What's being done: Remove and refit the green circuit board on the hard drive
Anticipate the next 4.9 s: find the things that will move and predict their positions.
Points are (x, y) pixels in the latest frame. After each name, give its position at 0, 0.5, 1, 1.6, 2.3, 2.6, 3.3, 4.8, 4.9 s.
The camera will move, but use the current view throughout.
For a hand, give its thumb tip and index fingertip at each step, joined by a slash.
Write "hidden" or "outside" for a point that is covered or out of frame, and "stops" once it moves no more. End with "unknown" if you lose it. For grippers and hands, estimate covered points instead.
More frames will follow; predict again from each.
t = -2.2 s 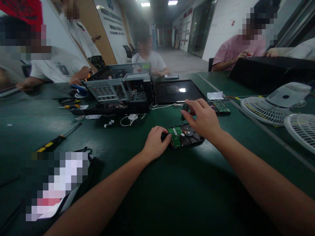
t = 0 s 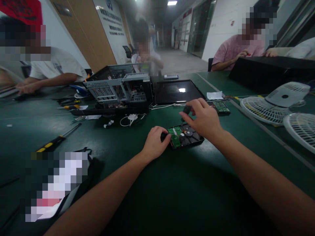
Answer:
right hand: (184, 112)/(187, 106) (184, 112)/(186, 107) (185, 112)/(184, 105) (185, 112)/(186, 107) (186, 111)/(185, 106) (186, 110)/(183, 106) (185, 113)/(182, 105) (183, 114)/(179, 99) (184, 114)/(179, 99)

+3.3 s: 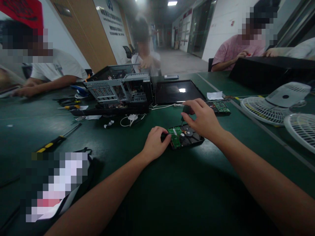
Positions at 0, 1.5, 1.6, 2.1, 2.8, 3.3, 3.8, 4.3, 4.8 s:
right hand: (185, 113)/(182, 105) (184, 115)/(179, 99) (184, 115)/(179, 100) (183, 115)/(180, 98) (183, 116)/(180, 105) (182, 116)/(179, 104) (182, 116)/(181, 100) (181, 117)/(185, 103) (181, 117)/(183, 106)

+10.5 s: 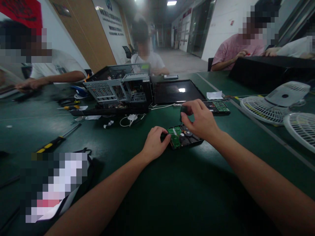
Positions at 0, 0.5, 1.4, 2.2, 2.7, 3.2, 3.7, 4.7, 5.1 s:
dark-handled screwdriver: (182, 115) (184, 115) (185, 114) (187, 114) (183, 115) (184, 114) (182, 114) (229, 161) (229, 170)
left hand: (169, 135)/(168, 134) (169, 135)/(168, 134) (169, 135)/(168, 134) (169, 135)/(168, 134) (169, 135)/(168, 134) (169, 135)/(168, 134) (169, 135)/(167, 133) (186, 147)/(178, 126) (192, 150)/(187, 121)
right hand: (184, 114)/(183, 107) (184, 112)/(185, 107) (185, 112)/(187, 105) (186, 111)/(190, 106) (185, 114)/(184, 107) (184, 112)/(185, 106) (184, 112)/(186, 105) (212, 141)/(211, 136) (208, 151)/(209, 145)

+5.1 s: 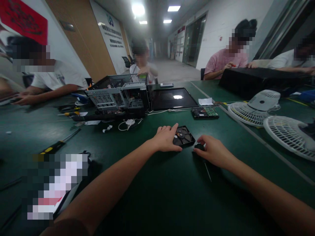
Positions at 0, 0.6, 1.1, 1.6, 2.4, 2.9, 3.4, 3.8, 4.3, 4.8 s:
dark-handled screwdriver: (203, 157) (180, 174) (180, 174) (180, 174) (182, 155) (175, 141) (172, 139) (172, 139) (168, 136) (170, 133)
black hard drive: (181, 137) (181, 131) (195, 151) (209, 127) (235, 127) (231, 126) (229, 124) (228, 122) (193, 138) (178, 147)
green circuit board: hidden hidden hidden (194, 119) (223, 119) (220, 119) (210, 128) stops
left hand: (182, 149)/(178, 124) (180, 145)/(177, 117) (184, 163)/(198, 131) (177, 150)/(185, 136) (177, 155)/(179, 151) (172, 145)/(172, 141) (170, 142)/(170, 140) (170, 142)/(170, 141) (167, 138)/(167, 139) (169, 137)/(169, 136)
right hand: (196, 148)/(197, 144) (197, 138)/(196, 142) (203, 131)/(186, 144) (221, 119)/(205, 122) (245, 120)/(233, 119) (235, 124)/(229, 123) unknown

